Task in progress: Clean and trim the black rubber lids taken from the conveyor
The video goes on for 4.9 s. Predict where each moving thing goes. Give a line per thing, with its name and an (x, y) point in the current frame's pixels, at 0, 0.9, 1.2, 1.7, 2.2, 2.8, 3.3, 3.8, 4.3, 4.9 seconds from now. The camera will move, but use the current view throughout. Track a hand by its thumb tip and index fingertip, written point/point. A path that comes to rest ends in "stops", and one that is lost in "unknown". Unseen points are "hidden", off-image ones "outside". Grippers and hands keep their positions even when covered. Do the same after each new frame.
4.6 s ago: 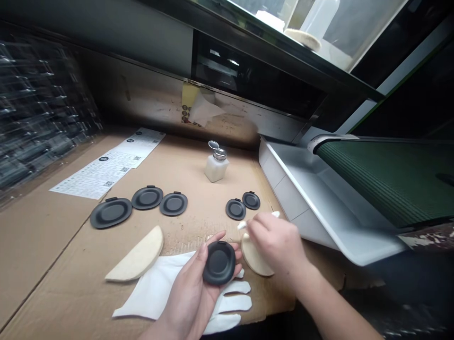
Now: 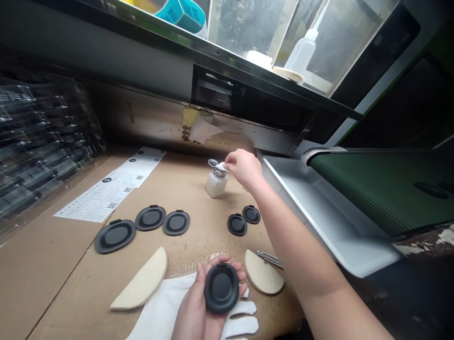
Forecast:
black oval rubber lid: (221, 288) (227, 289) (225, 286) (224, 281) (218, 277) (218, 276) (219, 276) (227, 285) (225, 282) (227, 281)
crumpled white cloth glove: (222, 167) (258, 232) (261, 229) (279, 239) stops
metal utility knife: (270, 259) (270, 259) (270, 259) (276, 255) (225, 273) (222, 272) (221, 277) (269, 258) (293, 275) (293, 275)
small half-round felt pad: (262, 274) (262, 274) (262, 274) (262, 274) (262, 274) (262, 274) (262, 274) (262, 274) (257, 289) (256, 273)
left hand: (207, 260)/(228, 260) (220, 263)/(229, 254) (216, 262)/(232, 257) (210, 263)/(224, 249) (204, 263)/(214, 249) (205, 264)/(214, 252) (204, 262)/(217, 251) (207, 263)/(232, 257) (210, 264)/(229, 258) (213, 261)/(228, 256)
right hand: (227, 168)/(226, 171) (265, 237)/(266, 246) (268, 232)/(266, 233) (279, 259)/(276, 254) (237, 284)/(228, 266) (235, 282)/(223, 266) (236, 285)/(225, 269) (269, 272)/(265, 255) (263, 289)/(254, 273) (260, 273)/(252, 266)

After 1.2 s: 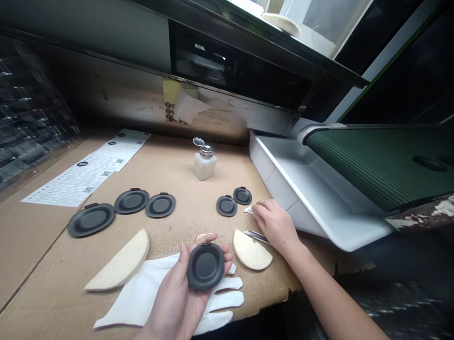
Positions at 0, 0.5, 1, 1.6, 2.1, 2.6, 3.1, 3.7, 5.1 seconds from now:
black oval rubber lid: (206, 266) (203, 259) (194, 257) (193, 255) (196, 255) (204, 265) (203, 263) (206, 262) (206, 259)
crumpled white cloth glove: (250, 210) (264, 219) stops
metal utility knife: (258, 237) (263, 234) (203, 253) (199, 253) (197, 257) (254, 238) (276, 253) stops
small half-round felt pad: (251, 251) (251, 251) (251, 251) (251, 251) (251, 251) (251, 251) (238, 268) (238, 252) (204, 266)
left hand: (195, 243)/(215, 238) (189, 244)/(207, 231) (184, 245)/(196, 231) (185, 246)/(196, 234) (184, 243)/(198, 232) (186, 244)/(213, 238) (189, 245)/(210, 238) (193, 242)/(210, 237) (190, 242)/(214, 240)
right hand: (256, 213)/(254, 214) (266, 238)/(264, 234) (218, 264)/(208, 247) (215, 262)/(204, 247) (217, 264)/(206, 250) (255, 251)/(252, 235) (244, 267)/(234, 252) (242, 252)/(233, 246) (213, 273)/(206, 261)

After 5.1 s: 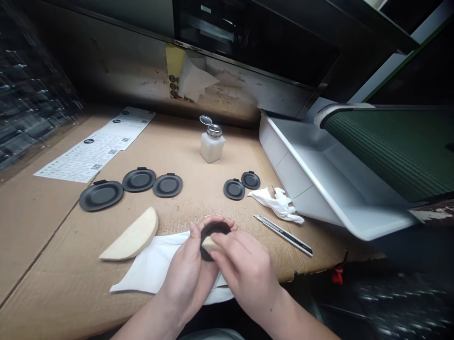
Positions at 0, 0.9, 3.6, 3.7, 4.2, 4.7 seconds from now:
black oval rubber lid: (214, 238) (212, 246) (218, 172) stops
black oval rubber lid: hidden hidden hidden (295, 220) (224, 258) (230, 261)
metal utility knife: (284, 235) (284, 235) (284, 235) (284, 235) (268, 222) (270, 224)
small half-round felt pad: (211, 245) (206, 211) (260, 234) stops
left hand: (197, 221)/(221, 220) (202, 223)/(221, 216) (257, 282)/(258, 256) (262, 293)/(259, 259) (223, 269)/(223, 227) (227, 277)/(224, 230)
right hand: (221, 252)/(213, 239) (217, 215)/(213, 209) (364, 178)/(366, 145) (321, 228)/(309, 182) (275, 226)/(269, 219) (278, 226)/(273, 222)

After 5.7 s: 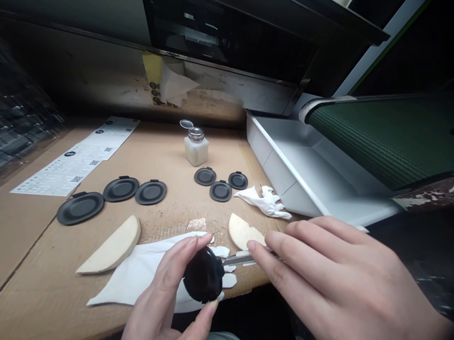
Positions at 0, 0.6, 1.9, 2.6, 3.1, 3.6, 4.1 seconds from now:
black oval rubber lid: (204, 274) (202, 276) (202, 266) (198, 246) stops
crumpled white cloth glove: (265, 201) (265, 201) (265, 201) (246, 199) (191, 227) (190, 223) (243, 189)
metal utility knife: (241, 257) (242, 263) (273, 229) stops
left hand: (207, 291)/(196, 241) (206, 292)/(196, 243) (211, 282)/(200, 237) (186, 232)/(206, 224) (185, 233)/(199, 227) (189, 233)/(203, 229) (184, 233)/(200, 219)
right hand: (273, 327)/(252, 254) (278, 277)/(259, 257) (276, 256)/(278, 265) (241, 189)/(240, 194) (200, 224)/(203, 230) (197, 225)/(203, 229) (248, 190)/(252, 198)

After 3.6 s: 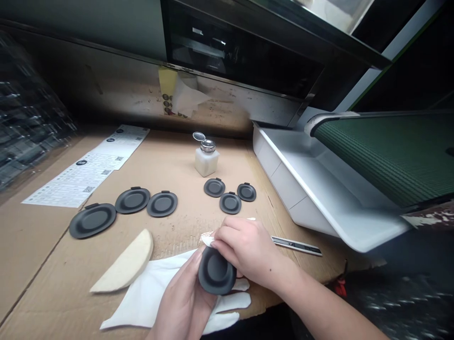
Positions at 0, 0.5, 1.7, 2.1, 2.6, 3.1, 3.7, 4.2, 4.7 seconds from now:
black oval rubber lid: (217, 270) (213, 266) (211, 262) stops
crumpled white cloth glove: (209, 240) (256, 203) (271, 224) stops
small half-round felt pad: (259, 252) (259, 252) (225, 286) (255, 242) (221, 249) (230, 257) (232, 256) (232, 267) (228, 275)
left hand: (207, 251)/(223, 247) (202, 250)/(213, 233) (195, 246)/(216, 239) (195, 244)/(214, 238) (199, 244)/(217, 238) (197, 244)/(216, 238) (196, 243)/(214, 238) (196, 243)/(212, 238) (195, 244)/(212, 235)
right hand: (214, 241)/(218, 245) (261, 204)/(264, 212) (232, 281)/(220, 277) (251, 247)/(242, 236) (231, 251)/(219, 251) (237, 262)/(223, 259) (237, 257)/(226, 254) (241, 274)/(229, 271) (231, 283)/(219, 276)

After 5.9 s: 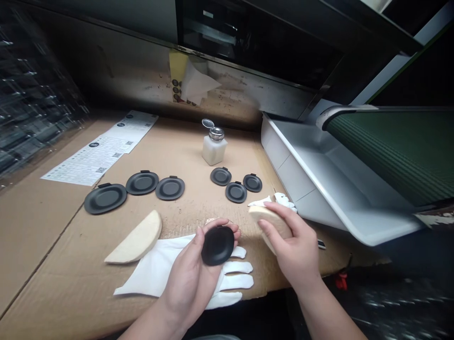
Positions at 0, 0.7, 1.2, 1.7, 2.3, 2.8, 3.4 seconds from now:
black oval rubber lid: (218, 245) (217, 244) (214, 246) (215, 236) (216, 244) (215, 239) (215, 236)
small half-round felt pad: (268, 223) (236, 231) (226, 215) (199, 246) (233, 251) (212, 251) (204, 246)
left hand: (201, 225)/(225, 221) (198, 224)/(223, 221) (199, 225)/(220, 218) (192, 225)/(220, 223) stops
right hand: (258, 224)/(257, 210) (244, 237)/(236, 228) (226, 222)/(220, 212) (208, 256)/(199, 241) (239, 261)/(228, 252) (219, 264)/(209, 255) (214, 249)/(203, 237)

